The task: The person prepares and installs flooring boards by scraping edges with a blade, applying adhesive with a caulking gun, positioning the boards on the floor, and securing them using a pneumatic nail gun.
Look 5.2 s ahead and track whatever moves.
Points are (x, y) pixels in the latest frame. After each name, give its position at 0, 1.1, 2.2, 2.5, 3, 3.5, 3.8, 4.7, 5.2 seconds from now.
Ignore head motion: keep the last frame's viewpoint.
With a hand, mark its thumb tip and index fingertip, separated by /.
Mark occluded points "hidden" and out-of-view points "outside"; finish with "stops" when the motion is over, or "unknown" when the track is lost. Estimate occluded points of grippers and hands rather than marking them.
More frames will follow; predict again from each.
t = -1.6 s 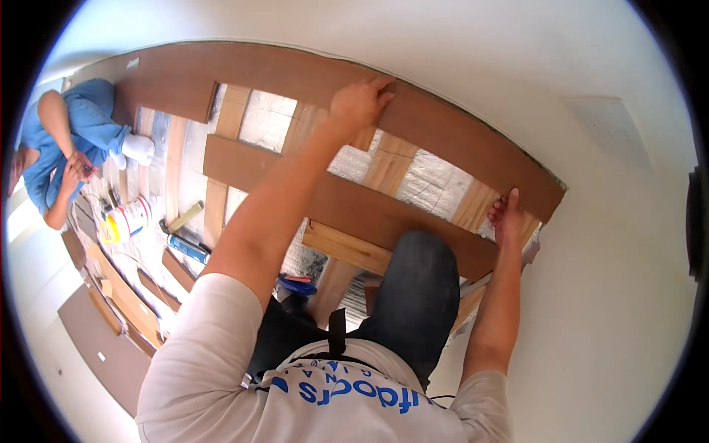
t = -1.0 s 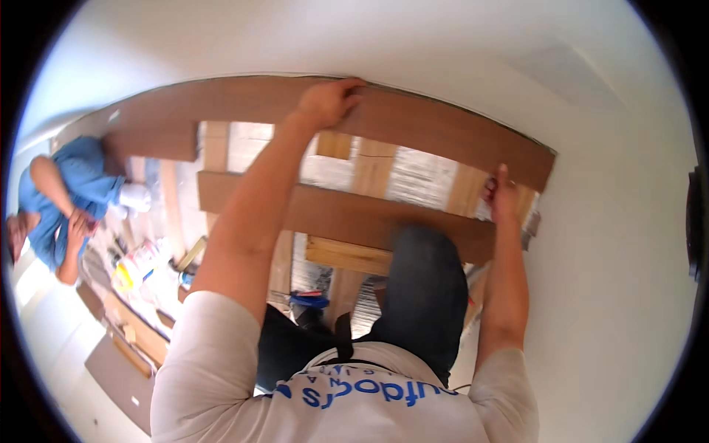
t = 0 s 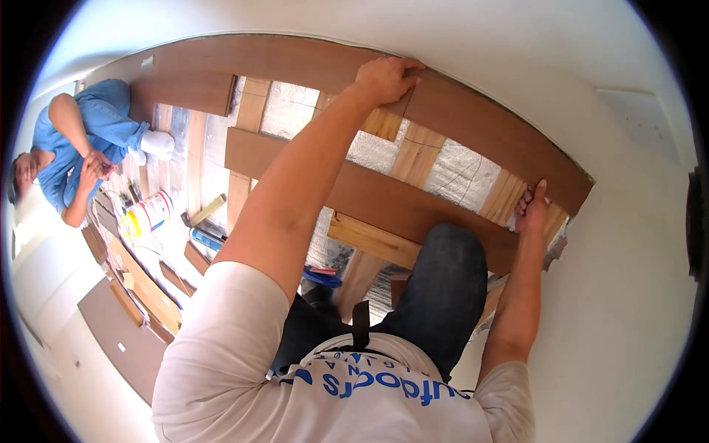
brown flooring board: (501, 138) (527, 146) (523, 143) (532, 146) (510, 142) (533, 187) (529, 183) (541, 211) (505, 182)
left hand: (419, 79)/(419, 68) (418, 81)/(415, 70) (457, 162)/(462, 116) (455, 162)/(463, 117) (435, 157)/(455, 109) (519, 167)/(537, 175) (516, 160)/(533, 170) (525, 167)/(537, 171) (523, 150)/(535, 152)
right hand: (544, 179)/(530, 188) (539, 179)/(525, 190) (536, 178)/(520, 186) (501, 240)/(510, 242) (468, 222)/(479, 215) (463, 216)/(475, 211) (467, 218)/(481, 215) (474, 211)/(486, 206) (298, 285)/(311, 292)

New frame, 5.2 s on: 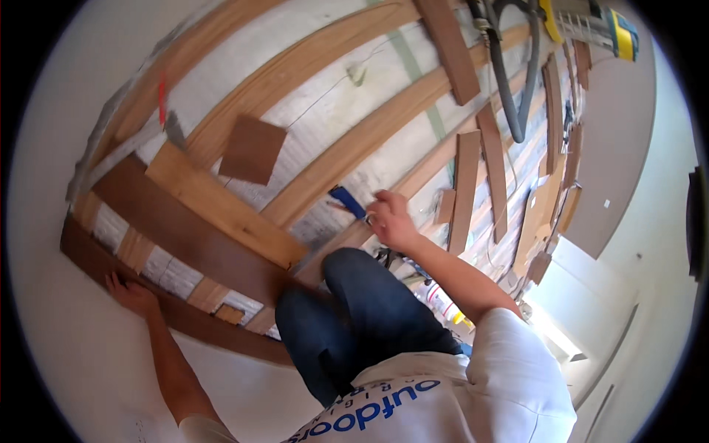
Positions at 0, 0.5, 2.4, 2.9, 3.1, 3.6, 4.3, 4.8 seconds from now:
brown flooring board: (138, 282) (139, 285) (155, 318) (152, 331) (145, 326) (166, 325) stops
yellow pneumatic nail gun: (476, 11) (476, 11) (385, 196) (373, 180) (372, 182) (370, 181) (369, 185) (366, 179)
left hand: (124, 280)/(112, 270) (196, 148)/(188, 124) (184, 339)/(173, 330) (207, 311)/(194, 304) (178, 298)/(161, 297) (174, 301)/(151, 312) stops
right hand: (376, 220)/(369, 207) (466, 131)/(476, 119) (400, 175)/(395, 164) (392, 153)/(392, 148) (388, 155)/(391, 154) (386, 154)/(389, 152) (381, 159)/(385, 157) (379, 156)/(383, 154)

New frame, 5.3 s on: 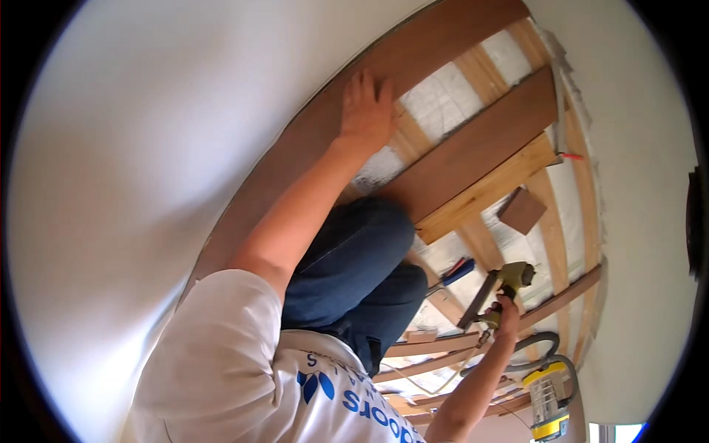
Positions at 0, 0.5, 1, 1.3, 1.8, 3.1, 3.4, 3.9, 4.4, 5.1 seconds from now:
brown flooring board: (427, 44) (420, 52) (411, 56) (406, 67) (399, 72) (396, 77) (409, 56) (435, 36) (446, 51) (460, 48)
yellow pneumatic nail gun: (501, 292) (532, 273) (521, 262) stops
left hand: (395, 113)/(387, 77) (331, 121)/(333, 107) (329, 112)/(334, 102) (331, 110)/(336, 100) (330, 114)/(336, 102) (364, 134)/(353, 121) (356, 135)/(346, 124) (411, 79)/(412, 67) (507, 29)/(518, 18) (498, 22)/(511, 13)
right hand: (501, 296)/(499, 297) (517, 271)/(526, 281) (521, 201)/(530, 208) (438, 65)/(445, 86) (421, 64)/(434, 81) (421, 66)/(435, 83) (413, 66)/(427, 81) (411, 70)/(425, 81) (408, 68)/(419, 80) (498, 265)/(519, 272)

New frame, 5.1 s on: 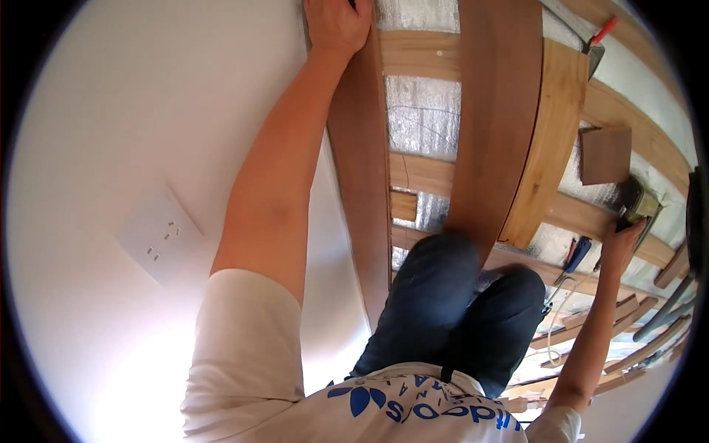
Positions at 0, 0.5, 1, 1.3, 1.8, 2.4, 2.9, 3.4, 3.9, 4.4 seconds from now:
brown flooring board: (357, 83) (364, 99) (365, 111) (360, 133) stops
yellow pneumatic nail gun: (634, 213) (645, 270) (395, 75) (394, 66) (387, 51) (390, 67) (389, 86) (388, 78) (398, 105) (392, 96)
left hand: outside outside (359, 4)/outside stops
right hand: (618, 219)/(643, 216) (636, 274)/(640, 268) (376, 134)/(392, 119) (367, 122)/(384, 103) (364, 101)/(376, 91) (356, 118)/(376, 103) (357, 133)/(373, 121) (354, 126)/(379, 112) (369, 153)/(386, 138) (357, 142)/(380, 125)

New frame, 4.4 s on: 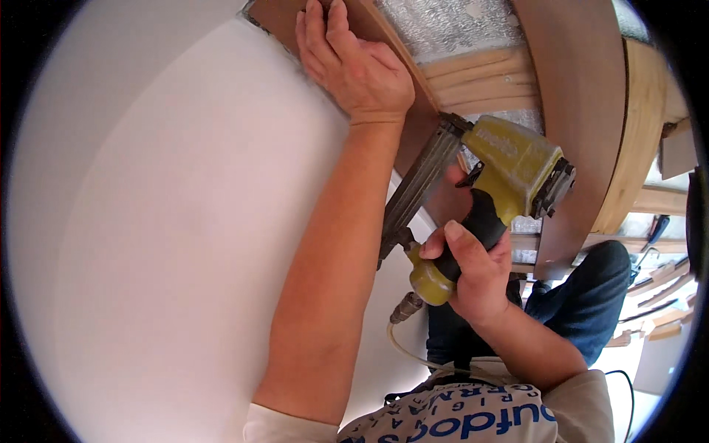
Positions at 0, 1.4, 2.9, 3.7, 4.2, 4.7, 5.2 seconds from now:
yellow pneumatic nail gun: (476, 194) (499, 291) (489, 261) (496, 275) (491, 263) (501, 281) (560, 362)
left hand: (363, 38)/outside (436, 123)/(411, 96) (431, 133)/(414, 100) (434, 133)/(416, 101) (431, 134)/(415, 101) (428, 130)/(410, 96) (413, 94)/(395, 66)
right hand: (446, 231)/(461, 189) (491, 305)/(497, 274) (476, 269)/(478, 243) (478, 285)/(487, 260) (477, 278)/(482, 251) (489, 293)/(492, 276) (592, 370)/(568, 355)

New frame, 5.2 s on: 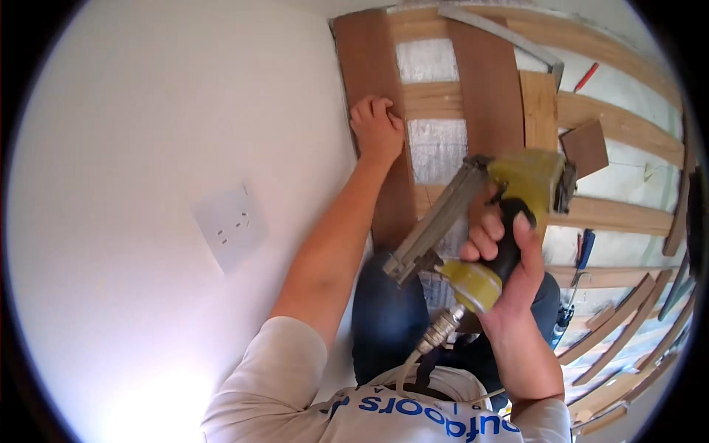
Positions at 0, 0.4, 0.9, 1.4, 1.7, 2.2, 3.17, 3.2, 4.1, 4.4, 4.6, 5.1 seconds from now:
yellow pneumatic nail gun: (498, 216) (436, 20) (385, 3) (373, 3) (374, 5) (373, 4) (394, 27) (393, 26) (629, 275) (635, 264) (638, 247) (630, 269)
left hand: (389, 113)/(385, 93) (379, 54)/(368, 39) (376, 56)/(361, 37) (377, 57)/(360, 38) (379, 57)/(359, 38) (378, 59)/(362, 38) (381, 58)/(367, 38) (381, 58)/(368, 38) (374, 82)/(354, 64) (387, 236)/(377, 222) (373, 270)/(362, 258) (372, 277)/(361, 263)
right hand: (533, 213)/(502, 204) (418, 26)/(401, 31) outside outside outside outside/(360, 5) (380, 9)/(375, 20) (380, 9)/(375, 20) (606, 270)/(612, 261) (621, 272)/(631, 263) (626, 254)/(646, 241) (594, 287)/(603, 274)

